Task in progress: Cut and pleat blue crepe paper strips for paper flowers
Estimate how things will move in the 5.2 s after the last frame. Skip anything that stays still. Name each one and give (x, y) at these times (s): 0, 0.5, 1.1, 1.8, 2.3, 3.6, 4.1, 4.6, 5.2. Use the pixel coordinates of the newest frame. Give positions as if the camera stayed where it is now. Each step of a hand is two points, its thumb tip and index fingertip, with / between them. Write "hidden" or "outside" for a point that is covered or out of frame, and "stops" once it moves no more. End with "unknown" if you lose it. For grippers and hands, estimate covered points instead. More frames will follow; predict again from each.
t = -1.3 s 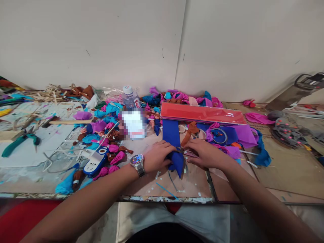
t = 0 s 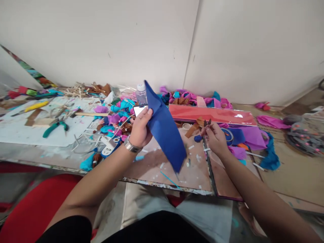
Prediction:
blue crepe paper sheet: (165, 128) (174, 157) (176, 149) (170, 153) (170, 154) (170, 151) (170, 151) (177, 142) (178, 149)
pink thread snips: (207, 128) (202, 128) (195, 137) (217, 120) (227, 119) (258, 112) (215, 128) (191, 138) (196, 133)
brown crepe paper scrap: (195, 128) (193, 128) (196, 126) (194, 126) (205, 119) (243, 98) (214, 114) stops
left hand: (154, 109)/(158, 108) (177, 133)/(176, 130) (174, 128)/(175, 120) (173, 130)/(171, 122) (174, 132)/(174, 126) (169, 134)/(169, 124) (169, 136)/(170, 124) (172, 130)/(170, 127) (179, 140)/(172, 143)
right hand: (206, 128)/(204, 129) (199, 133)/(199, 130) (193, 139)/(187, 138) (207, 115)/(204, 121) (220, 117)/(218, 119) (253, 116)/(262, 112) (210, 132)/(210, 128) (181, 140)/(185, 142) (186, 132)/(189, 127)

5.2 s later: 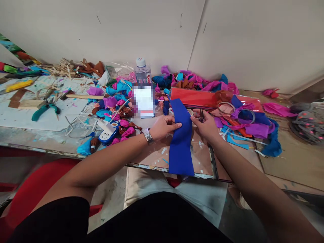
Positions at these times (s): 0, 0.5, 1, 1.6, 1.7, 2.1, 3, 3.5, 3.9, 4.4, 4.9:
blue crepe paper sheet: (181, 135) (181, 128) (181, 132) (181, 132) (181, 131) (181, 130) (181, 128) (182, 126) (183, 125) (186, 127) (198, 84)
pink thread snips: (201, 117) (192, 128) (189, 130) (188, 131) (189, 130) (204, 120) (201, 120) (205, 119) (207, 118) (210, 120) (238, 116)
left hand: (184, 125)/(175, 128) (184, 124)/(181, 123) (187, 128)/(174, 129) (187, 129)/(174, 127) (186, 128)/(175, 127) (173, 121)/(169, 114) (171, 121)/(172, 104) (169, 121)/(171, 105) (166, 122)/(180, 112) (170, 122)/(176, 123) (175, 95)/(175, 96)
right hand: (191, 116)/(193, 112) (181, 129)/(181, 125) (178, 133)/(181, 133) (178, 133)/(180, 135) (179, 132)/(181, 135) (193, 126)/(201, 127) (196, 127)/(192, 109) (197, 123)/(195, 111) (203, 123)/(195, 112) (204, 124)/(198, 115) (218, 114)/(224, 116)

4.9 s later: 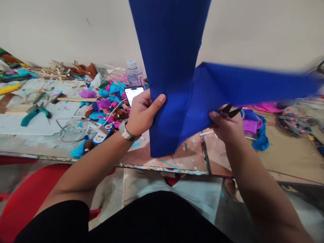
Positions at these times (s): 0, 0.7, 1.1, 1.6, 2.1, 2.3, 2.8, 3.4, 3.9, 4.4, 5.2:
blue crepe paper sheet: (186, 84) (178, 120) (178, 120) (178, 125) (183, 123) (181, 122) stops
pink thread snips: (225, 113) (200, 114) (201, 107) (198, 87) (199, 85) (203, 104) (193, 169) (187, 176) (186, 174) stops
left hand: (164, 96)/(165, 96) (170, 108)/(166, 103) (169, 124)/(165, 109) (164, 130)/(171, 120) (170, 135)/(172, 121) (170, 132)/(172, 116) (174, 137)/(176, 122) (174, 136)/(177, 123) stops
right hand: (207, 112)/(213, 114) (191, 115)/(197, 119) (191, 108)/(194, 110) (185, 90)/(188, 90) (193, 87)/(195, 85) (201, 91)/(200, 97) (193, 162)/(185, 159) (187, 166)/(179, 167) (187, 165)/(180, 166) stops

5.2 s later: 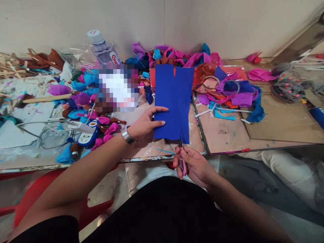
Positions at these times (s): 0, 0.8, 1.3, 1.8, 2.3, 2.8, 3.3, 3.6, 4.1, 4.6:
pink thread snips: (183, 159) (184, 172) (188, 135) (194, 89) (183, 100) (182, 103) stops
left hand: (167, 123)/(168, 110) (159, 113)/(158, 102) (139, 96)/(143, 100) (128, 93)/(135, 98) (131, 97)/(138, 100) (134, 98)/(142, 99) (134, 98)/(142, 100) (131, 97)/(139, 100) (130, 96)/(135, 99) (139, 97)/(143, 98)
right hand: (181, 150)/(178, 154) (184, 164)/(178, 166) unknown

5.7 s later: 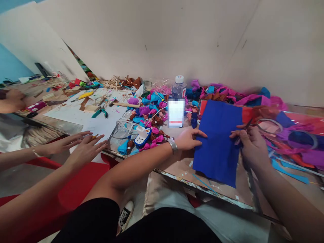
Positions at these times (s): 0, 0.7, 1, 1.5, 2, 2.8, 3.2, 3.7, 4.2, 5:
blue crepe paper sheet: (218, 140) (213, 132) (213, 129) (214, 124) stops
pink thread snips: (244, 131) (242, 115) (237, 115) (242, 102) (226, 168) (220, 175) (221, 179) (223, 178) (223, 171) (224, 171)
left hand: (202, 144)/(207, 138) (197, 135)/(202, 118) (197, 131)/(199, 119) (202, 136)/(202, 124) (202, 140)/(205, 127) (203, 139)/(206, 127) (203, 138)/(206, 127) (204, 140)/(208, 128) stops
right hand: (241, 130)/(238, 128) (243, 111)/(237, 111) (237, 105)/(233, 108) (237, 100)/(234, 99) (224, 158)/(218, 160) (217, 165)/(211, 171) (218, 167)/(210, 169) (220, 165)/(212, 166) (221, 162)/(214, 165) (222, 160)/(215, 165)

